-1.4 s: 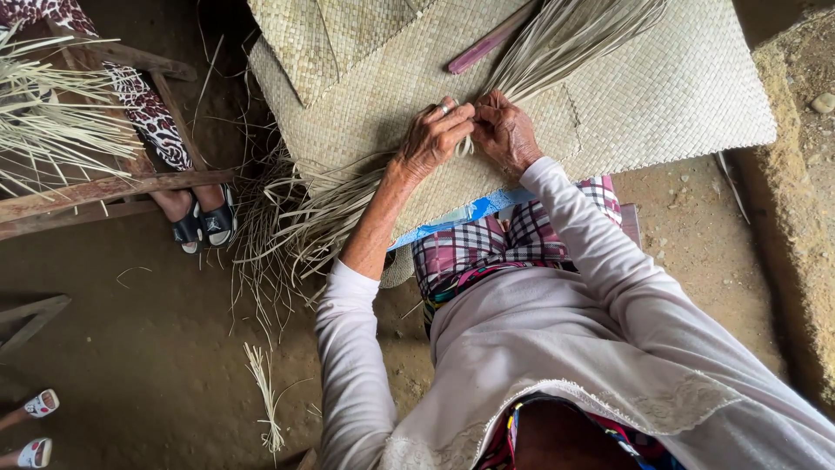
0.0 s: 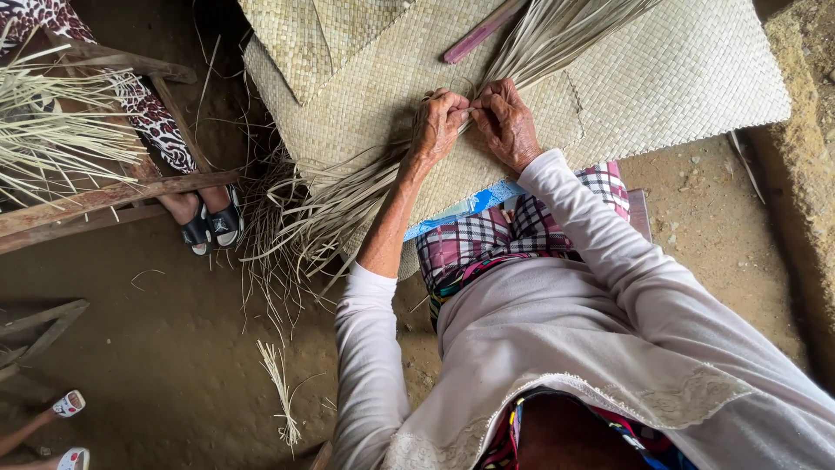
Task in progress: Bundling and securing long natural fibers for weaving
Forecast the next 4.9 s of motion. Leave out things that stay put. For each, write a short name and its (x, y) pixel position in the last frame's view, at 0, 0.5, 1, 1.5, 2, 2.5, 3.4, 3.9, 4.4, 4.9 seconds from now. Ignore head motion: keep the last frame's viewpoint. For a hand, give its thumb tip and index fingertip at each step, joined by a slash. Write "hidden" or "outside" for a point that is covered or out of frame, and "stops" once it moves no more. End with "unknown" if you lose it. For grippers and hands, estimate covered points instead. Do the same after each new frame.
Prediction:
bundle of long pale fibers: (471, 110) (472, 109) (471, 112) (472, 113) (470, 113) (471, 110) (466, 114) (363, 160) (261, 144) (398, 81)
left hand: (465, 113)/(465, 107) (466, 114)/(466, 119) (464, 108)/(453, 121) (471, 118)/(448, 122) (465, 114)/(448, 122) (464, 118)/(463, 119) (468, 127)/(457, 124) (402, 172)/(386, 153) (75, 252)/(76, 225) (475, 167)/(482, 160)
right hand: (475, 107)/(474, 106) (479, 102)/(476, 103) (474, 111)/(474, 106) (484, 113)/(476, 112) (470, 115)/(476, 117) (479, 115)/(478, 117) (476, 136)/(482, 130) (384, 286)/(370, 260) (555, 26)/(561, 2) (579, 30)/outside

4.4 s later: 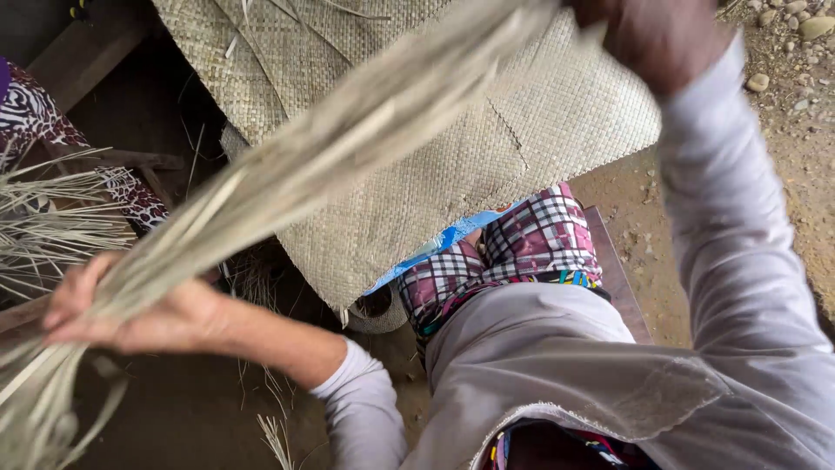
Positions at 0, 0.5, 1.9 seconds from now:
bundle of long pale fibers: (235, 209) (355, 141) (352, 149)
left hand: (65, 326)/(66, 301) (434, 205)/(441, 198) (343, 169)/(327, 158)
right hand: (469, 81)/(469, 63) (499, 80)/(518, 30) (402, 156)/(392, 143)

